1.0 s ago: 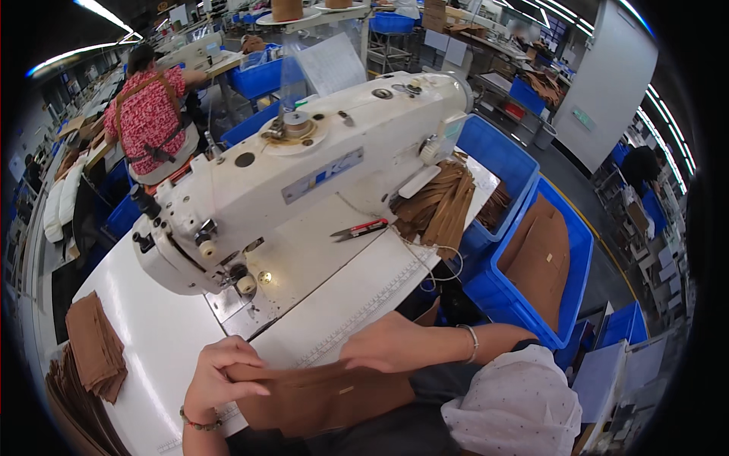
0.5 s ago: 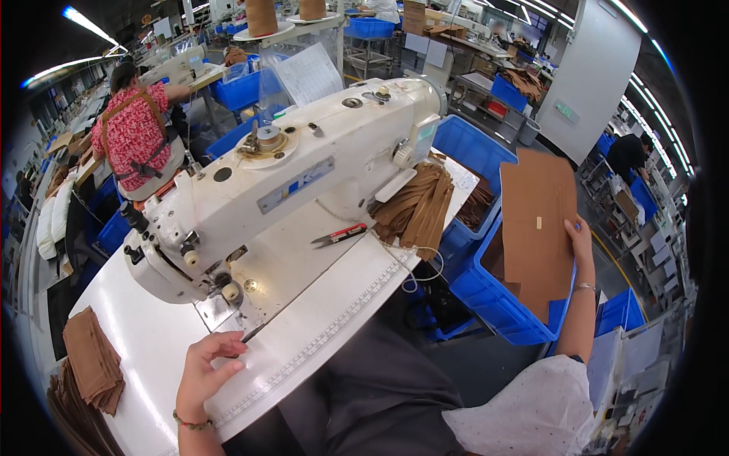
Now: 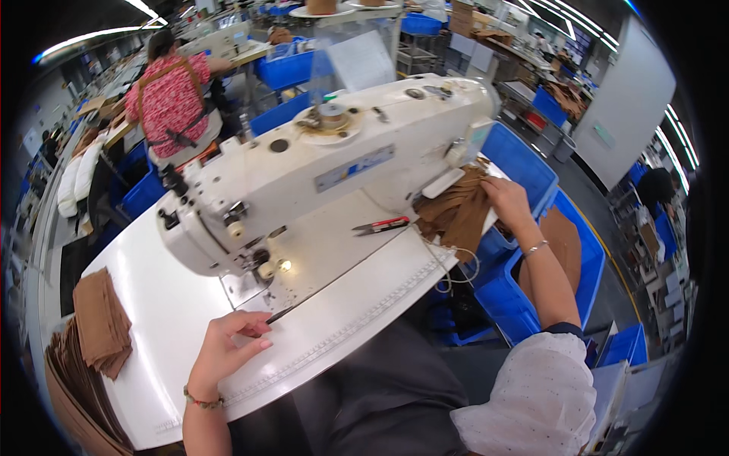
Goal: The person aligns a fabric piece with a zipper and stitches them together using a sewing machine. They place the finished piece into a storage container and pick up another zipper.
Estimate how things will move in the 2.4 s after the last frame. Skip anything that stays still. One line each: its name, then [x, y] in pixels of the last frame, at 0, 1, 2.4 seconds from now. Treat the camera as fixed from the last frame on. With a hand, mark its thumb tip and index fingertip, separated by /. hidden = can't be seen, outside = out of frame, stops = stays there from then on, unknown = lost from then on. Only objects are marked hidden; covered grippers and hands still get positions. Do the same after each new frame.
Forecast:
brown zipper: hidden [331, 325] [307, 339]
left hand: [269, 341]/[266, 315] [252, 282]/[246, 273] [167, 298]/[157, 281]
right hand: [492, 193]/[485, 183] [329, 315]/[322, 314] [301, 325]/[289, 321]

